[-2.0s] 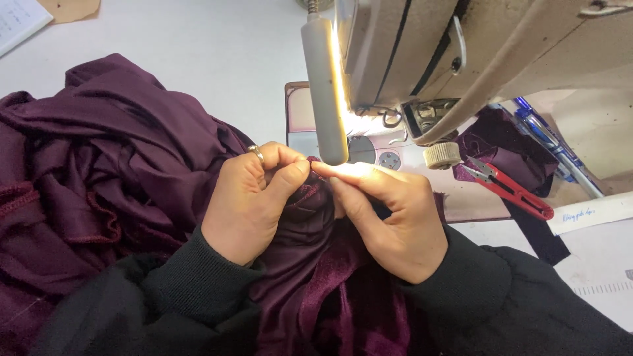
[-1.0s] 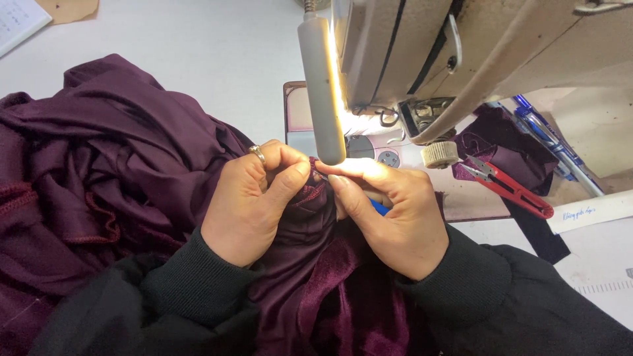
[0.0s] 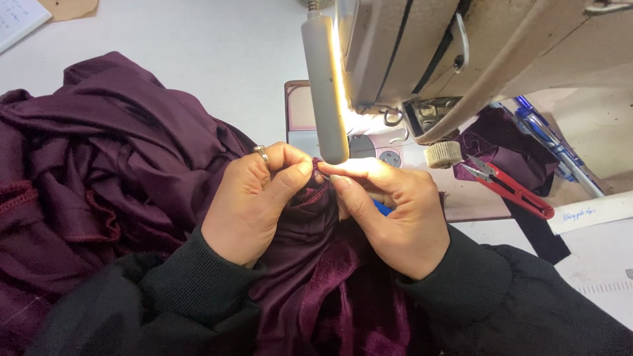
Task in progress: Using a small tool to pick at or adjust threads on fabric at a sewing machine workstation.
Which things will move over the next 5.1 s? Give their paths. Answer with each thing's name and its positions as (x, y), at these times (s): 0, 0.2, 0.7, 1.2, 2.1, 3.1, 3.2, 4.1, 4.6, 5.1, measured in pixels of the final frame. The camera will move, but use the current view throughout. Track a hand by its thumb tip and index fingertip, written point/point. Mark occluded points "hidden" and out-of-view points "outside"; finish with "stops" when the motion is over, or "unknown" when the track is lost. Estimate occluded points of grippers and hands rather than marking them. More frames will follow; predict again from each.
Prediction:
left hand: (309, 164)/(314, 181) (308, 165)/(316, 185) (310, 165)/(317, 186) (307, 165)/(313, 184) (307, 166)/(313, 187) (309, 166)/(313, 187) (311, 166)/(312, 186) (317, 171)/(316, 191) (314, 173)/(315, 187) (322, 176)/(320, 193)
right hand: (337, 184)/(326, 169) (337, 184)/(326, 170) (331, 187)/(323, 174) (336, 185)/(325, 172) (336, 185)/(326, 172) (335, 184)/(325, 173) (335, 185)/(325, 174) (330, 188)/(330, 181) (339, 182)/(348, 186) (334, 185)/(327, 178)

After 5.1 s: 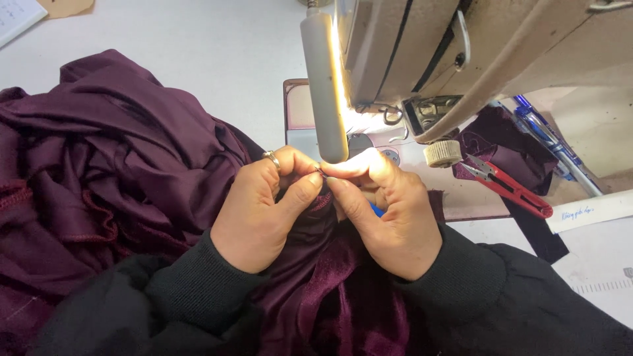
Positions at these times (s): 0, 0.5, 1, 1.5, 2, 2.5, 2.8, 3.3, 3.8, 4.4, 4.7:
blue seam ripper: (376, 209) (369, 190) (367, 189) (364, 189) (378, 205) stops
left hand: (320, 175)/(318, 193) (312, 173)/(312, 187) (312, 179)/(314, 191) (318, 179)/(312, 193) (302, 159)/(307, 179) (303, 159)/(307, 181) (305, 162)/(307, 185) (307, 162)/(311, 181) (308, 162)/(313, 183) (308, 162)/(315, 178) (305, 162)/(309, 180)
right hand: (332, 185)/(325, 177) (334, 179)/(331, 171) (334, 183)/(330, 182) (331, 180)/(326, 179) (335, 177)/(318, 162) (332, 181)/(316, 161) (333, 182)/(318, 165) (336, 182)/(320, 165) (338, 182)/(328, 167) (337, 182)/(326, 165) (338, 182)/(326, 162)

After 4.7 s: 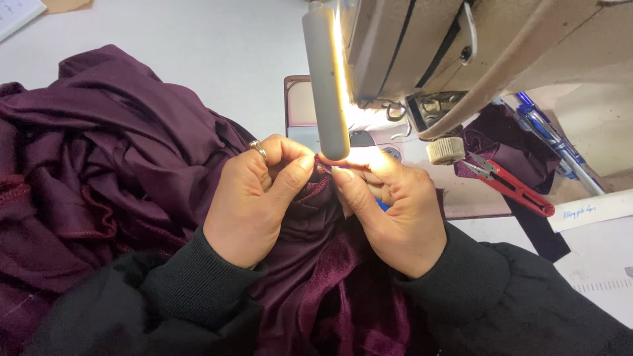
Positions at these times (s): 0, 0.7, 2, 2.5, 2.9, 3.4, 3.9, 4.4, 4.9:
right hand: (340, 179)/(328, 159) (338, 177)/(327, 161) (343, 176)/(336, 170) (344, 176)/(337, 170) (342, 177)/(328, 161) (342, 178)/(329, 164) (340, 177)/(331, 167) (338, 179)/(330, 169) (338, 177)/(333, 172)

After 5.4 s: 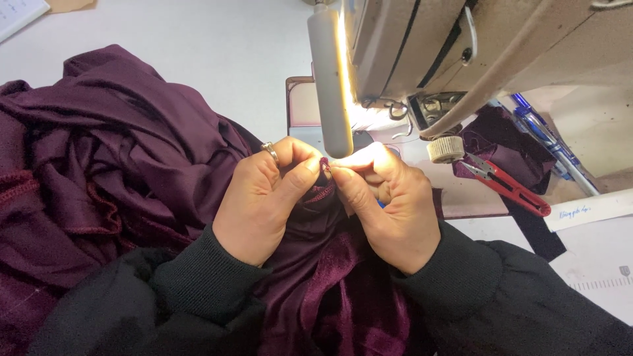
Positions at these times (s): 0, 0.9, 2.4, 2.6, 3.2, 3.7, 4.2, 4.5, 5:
right hand: (339, 177)/(335, 172) (338, 170)/(345, 175) (340, 174)/(324, 155) (338, 175)/(326, 157) (338, 174)/(325, 160) (338, 177)/(325, 159) (338, 177)/(325, 161) stops

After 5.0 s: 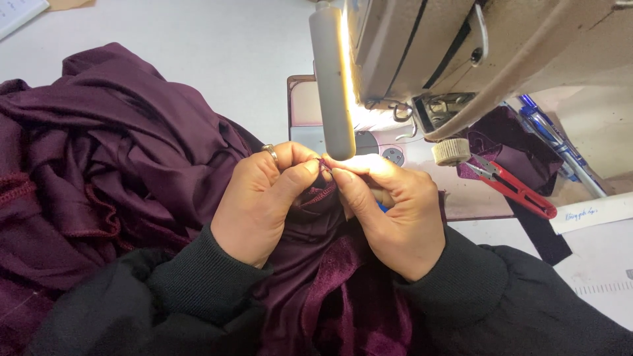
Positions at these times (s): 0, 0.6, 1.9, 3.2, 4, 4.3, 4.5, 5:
right hand: (339, 176)/(328, 165) (341, 176)/(330, 165) (342, 178)/(330, 167) (342, 176)/(331, 167) (344, 175)/(332, 167) (344, 176)/(337, 174) stops

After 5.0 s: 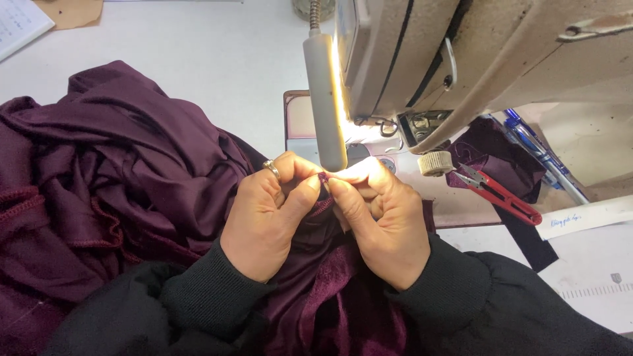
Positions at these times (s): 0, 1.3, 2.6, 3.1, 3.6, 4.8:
blue seam ripper: hidden (372, 215) hidden (368, 197) (366, 193) (370, 211)
left hand: (319, 176)/(324, 195) (311, 167)/(314, 189) (319, 176)/(321, 189) (318, 176)/(312, 191) (318, 178)/(320, 195) (307, 168)/(312, 185)
right hand: (336, 187)/(330, 187) (336, 184)/(326, 173) (345, 170)/(354, 186) (332, 191)/(325, 184) (335, 181)/(338, 189) (332, 189)/(319, 171)

